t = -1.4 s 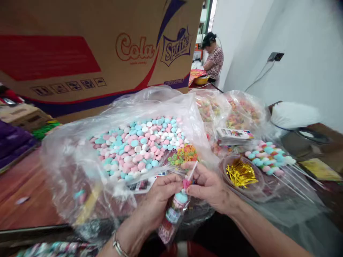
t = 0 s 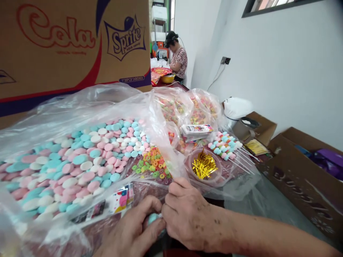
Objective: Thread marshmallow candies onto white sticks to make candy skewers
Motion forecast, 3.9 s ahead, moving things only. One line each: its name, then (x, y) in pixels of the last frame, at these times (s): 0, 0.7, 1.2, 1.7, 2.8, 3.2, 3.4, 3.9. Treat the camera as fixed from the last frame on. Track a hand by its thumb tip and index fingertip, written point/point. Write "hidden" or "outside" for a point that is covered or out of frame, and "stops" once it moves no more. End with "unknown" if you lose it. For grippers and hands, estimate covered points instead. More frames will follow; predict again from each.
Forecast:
wrapped marshmallow skewer: (154, 221) (144, 225) (140, 221) (147, 223) (144, 221) (135, 252) (136, 252) (142, 191)
gold twist tie: hidden hidden (199, 153) (162, 193) (153, 193) (150, 188) (148, 184) (144, 176)
left hand: (166, 219)/(163, 229) (155, 201)/(154, 216) (153, 198)/(150, 211) (156, 198)/(154, 209) (154, 191)/(153, 199) (159, 237)/(165, 234) (157, 227)/(162, 226) (138, 207)/(146, 211)
right hand: (162, 220)/(169, 219) (200, 165)/(199, 168) (202, 153)/(202, 160) (163, 189)/(164, 200) (159, 200)/(156, 201) (161, 232)/(162, 231) (163, 219)/(158, 216) (151, 175)/(146, 183)

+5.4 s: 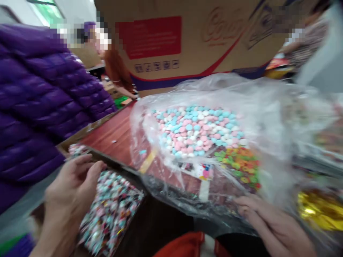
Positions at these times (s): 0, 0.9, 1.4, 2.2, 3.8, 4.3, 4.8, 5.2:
marshmallow skewer on white stick: hidden hidden hidden hidden hidden outside outside (303, 200)
printed clear candy wrapper: (194, 170) (194, 170) (194, 170) (225, 171) hidden hidden (235, 179) (232, 180)
right hand: (246, 212)/(237, 206) (258, 217)/(247, 211) (253, 218)/(242, 212) (230, 179)/(228, 173) outside outside outside outside

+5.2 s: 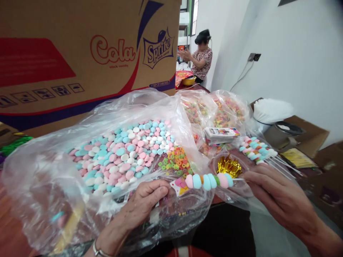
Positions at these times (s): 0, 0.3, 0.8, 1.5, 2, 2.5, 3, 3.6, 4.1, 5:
marshmallow skewer on white stick: (210, 181) (208, 182) (207, 188) (205, 185) (204, 192) (203, 196) (201, 192) (200, 192) (197, 197) (195, 198)
printed clear candy wrapper: (163, 198) (162, 200) (163, 204) (165, 203) (164, 204) (164, 210) (163, 211) (163, 211) (163, 217) (162, 223)
left hand: (170, 187)/(171, 204) (170, 187)/(170, 203) (171, 191)/(169, 206) (173, 191)/(168, 204) (172, 192)/(169, 203) (173, 200)/(170, 214) (171, 202)/(165, 218) (174, 201)/(170, 211) (173, 213)/(168, 220) (172, 217)/(167, 223)
right hand: (250, 184)/(240, 180) (249, 185)/(238, 180) (248, 185)/(238, 180) (243, 178)/(235, 179) (237, 180)/(236, 188) (235, 185)/(236, 192) (234, 180)/(233, 188) (233, 180)/(232, 188) (227, 181)/(226, 188) (223, 180)/(226, 187)

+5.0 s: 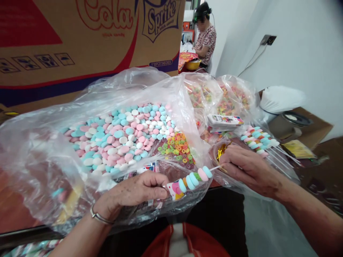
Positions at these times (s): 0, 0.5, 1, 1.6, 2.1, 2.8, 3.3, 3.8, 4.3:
marshmallow skewer on white stick: (193, 181) (193, 181) (193, 183) (191, 183) (187, 187) (187, 188) (186, 186) (189, 191) (184, 190)
printed clear candy wrapper: (160, 202) (166, 205) (173, 204) (175, 203) (174, 202) (167, 214) (176, 192) (184, 194) (180, 193)
left hand: (170, 197)/(164, 202) (184, 197)/(181, 199) (194, 201)/(195, 188) (201, 195)/(198, 178) (194, 204)/(186, 195) (196, 231)/(188, 208) (190, 199)/(181, 191) (204, 206)/(193, 195) (196, 207)/(188, 197)
right hand: (224, 164)/(226, 172) (223, 166)/(221, 171) (220, 164)/(221, 171) (212, 166)/(219, 174) (211, 169)/(220, 176) (211, 163)/(214, 170) (218, 175)/(223, 185) (209, 178)/(211, 183) (212, 172)/(212, 176)

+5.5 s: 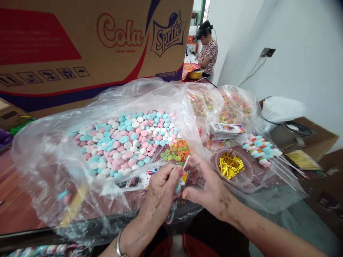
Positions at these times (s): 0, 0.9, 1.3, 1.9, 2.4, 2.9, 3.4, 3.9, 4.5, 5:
marshmallow skewer on white stick: (177, 190) (169, 224) (168, 219) (184, 217) (190, 196) (177, 198) (176, 199) (176, 201) (189, 206) (172, 208)
printed clear candy wrapper: (176, 194) (167, 228) (167, 222) (184, 217) (190, 196) (177, 198) (175, 201) (175, 203) (187, 209) (171, 211)
gold twist tie: hidden hidden hidden hidden hidden hidden hidden (237, 156) (203, 176) (181, 185)
left hand: (183, 168)/(182, 182) (183, 196)/(191, 203) (187, 198)/(184, 214) (198, 206)/(192, 217) (188, 194)/(194, 201) (183, 187)/(181, 201) (186, 184)/(182, 194) (187, 185)/(182, 196) (197, 188)/(195, 197) (181, 182)/(177, 184)
right hand: (182, 191)/(185, 167) (186, 194)/(183, 201) (189, 186)/(186, 195) (196, 207)/(198, 207) (216, 177)/(212, 182) (234, 148)/(233, 151) (243, 148)/(242, 153) (245, 160)/(238, 161) (209, 172)/(204, 178) (188, 184)/(186, 194)

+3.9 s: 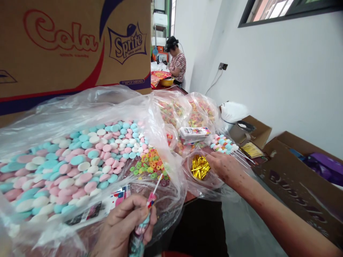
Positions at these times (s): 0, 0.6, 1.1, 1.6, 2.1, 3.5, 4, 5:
marshmallow skewer on white stick: (141, 227) (155, 229) (138, 237) (139, 232) (123, 256) hidden (138, 197) (88, 229)
printed clear candy wrapper: (140, 230) (153, 232) (137, 241) (138, 236) outside hidden (138, 199) (88, 234)
gold twist tie: (206, 158) (171, 189) (149, 204) (147, 200) hidden hidden hidden outside
left hand: (154, 203)/(150, 218) (163, 205)/(162, 216) (147, 202)/(145, 205) (149, 198)/(148, 205) (154, 238)/(157, 241) (153, 235)/(153, 238) (127, 199)/(138, 212) (93, 233)/(107, 224)
right hand: (213, 161)/(208, 163) (177, 184)/(172, 191) (157, 202)/(154, 214) (154, 201)/(152, 207) (155, 236)/(141, 237) (155, 225)/(154, 229) (148, 188)/(145, 195) outside

